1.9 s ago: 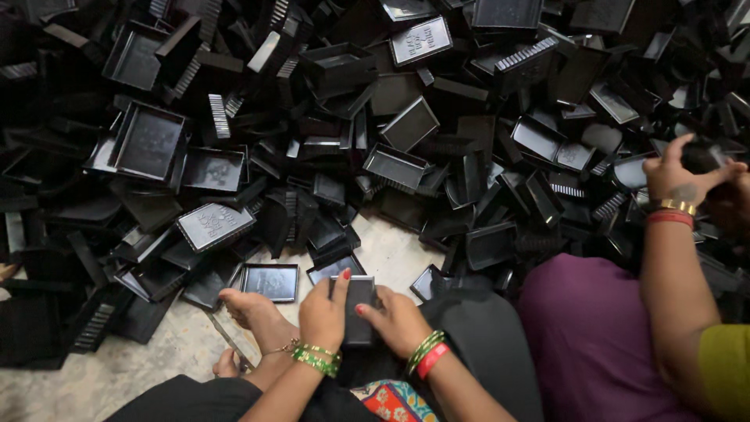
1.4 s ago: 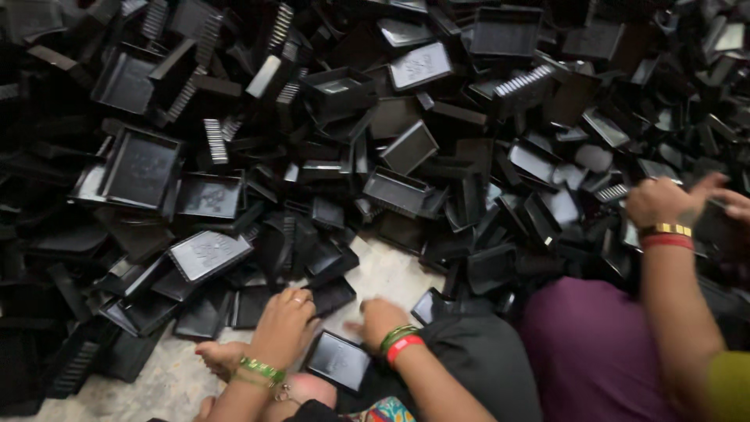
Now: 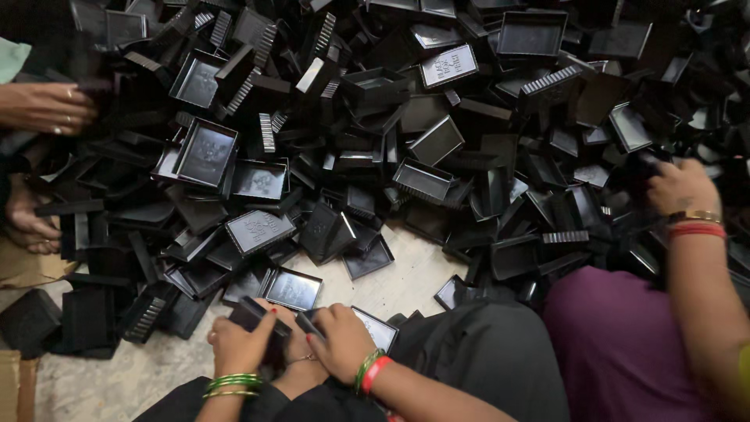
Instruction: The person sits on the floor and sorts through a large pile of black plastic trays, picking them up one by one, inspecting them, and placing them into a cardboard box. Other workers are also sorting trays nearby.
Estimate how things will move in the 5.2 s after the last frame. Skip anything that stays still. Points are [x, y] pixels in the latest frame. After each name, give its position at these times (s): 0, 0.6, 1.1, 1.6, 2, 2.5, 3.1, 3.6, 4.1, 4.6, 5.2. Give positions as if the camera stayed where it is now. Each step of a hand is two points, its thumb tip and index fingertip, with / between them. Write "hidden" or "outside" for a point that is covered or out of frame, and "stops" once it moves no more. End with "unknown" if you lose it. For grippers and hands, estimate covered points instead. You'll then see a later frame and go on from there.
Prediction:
glossy black tray: [258, 320] [298, 302] [318, 303] [367, 340] [367, 341] [367, 342] hidden hidden hidden hidden hidden
black embossed lid: [260, 230] [260, 230] [260, 230] [260, 230] [258, 231] [200, 250] [195, 272] [309, 286] [318, 292] [358, 329] [366, 321]
black plastic tray: hidden hidden hidden hidden hidden [273, 188] [274, 190] [332, 275] hidden hidden hidden
left hand: [276, 312]/[226, 321] [304, 322]/[307, 300] [304, 318]/[322, 313] [327, 315]/[306, 306] [274, 248]/[245, 216] [214, 257]/[202, 257] [192, 283]/[214, 274] [321, 306]/[327, 284] [317, 312]/[331, 314] [337, 330]/[326, 341] [255, 347]/[216, 330]
right hand: [308, 342]/[313, 321] [315, 319]/[311, 277] [315, 332]/[318, 284] [357, 314]/[376, 311] [255, 216]/[285, 160] [292, 209]/[292, 185] [268, 209]/[283, 156] [340, 312]/[334, 279] [330, 324]/[321, 289] [361, 316]/[379, 309] [202, 225]/[211, 215]

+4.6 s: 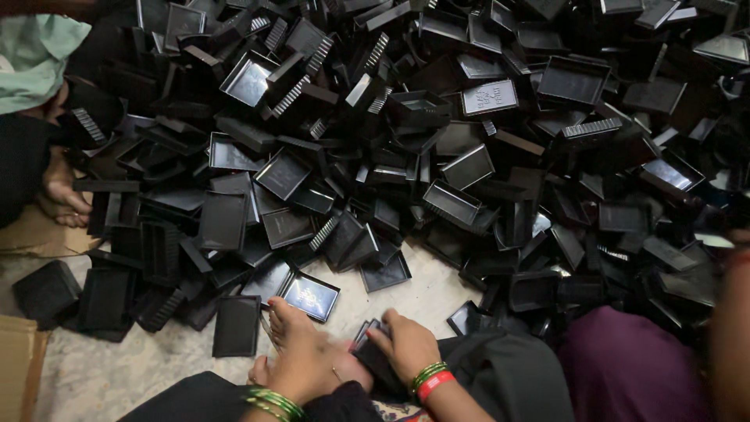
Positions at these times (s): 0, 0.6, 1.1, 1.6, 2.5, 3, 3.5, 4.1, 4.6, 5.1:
black embossed lid: [373, 343] [391, 337] [391, 337] [391, 337] hidden hidden hidden hidden hidden hidden
black plastic tray: [237, 326] [244, 313] [394, 264] [349, 290] [339, 303] [333, 301] [355, 330] [375, 357] [381, 361] hidden
black embossed lid: [223, 220] [215, 228] [225, 218] [235, 209] stops
black plastic tray: hidden hidden [275, 252] [275, 252] [275, 252] [275, 252] [275, 252] [275, 252] [268, 253] [308, 301]
black plastic lid: hidden hidden hidden hidden hidden hidden hidden [445, 242] [439, 203] [335, 290]
left hand: [342, 341]/[329, 350] [257, 347]/[220, 325] [288, 207]/[234, 171] [311, 325]/[287, 272] [317, 323]/[311, 287] [321, 326]/[313, 288] [343, 350]/[338, 311] [358, 351]/[357, 368] [273, 280]/[229, 246] [317, 319]/[294, 273]
right hand: [370, 330]/[387, 325] [228, 219]/[237, 210] [389, 267]/[366, 260] [347, 276]/[338, 247] [333, 310]/[334, 270] [334, 315]/[331, 273] [360, 343]/[353, 298] [371, 333]/[385, 330] [434, 214]/[437, 195] [331, 314]/[333, 257]

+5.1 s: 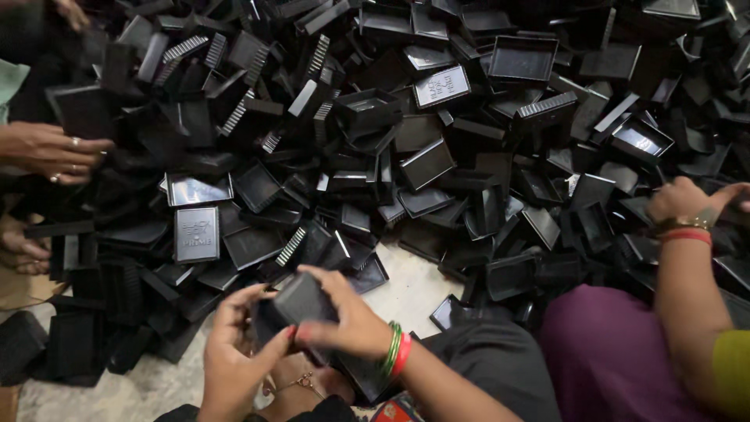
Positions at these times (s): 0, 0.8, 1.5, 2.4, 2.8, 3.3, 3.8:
black plastic tray: [270, 322] [364, 367] [364, 367] hidden hidden hidden hidden
black plastic lid: hidden [309, 298] [276, 291] [294, 312] [298, 312] [368, 353] [364, 328]
black tray with ribbed edge: hidden [374, 264] [325, 301] [307, 324] hidden hidden hidden
left hand: [291, 336]/[263, 293] [294, 310]/[286, 271] [274, 293]/[275, 283] [267, 299]/[294, 293] [266, 298]/[281, 301] [356, 353]/[336, 357] [367, 331]/[320, 324]
right hand: [302, 330]/[302, 270] [369, 254]/[364, 231] [316, 286]/[306, 279] [299, 309]/[307, 268] [311, 296]/[295, 287] [366, 336]/[374, 320] [364, 308]/[359, 313]

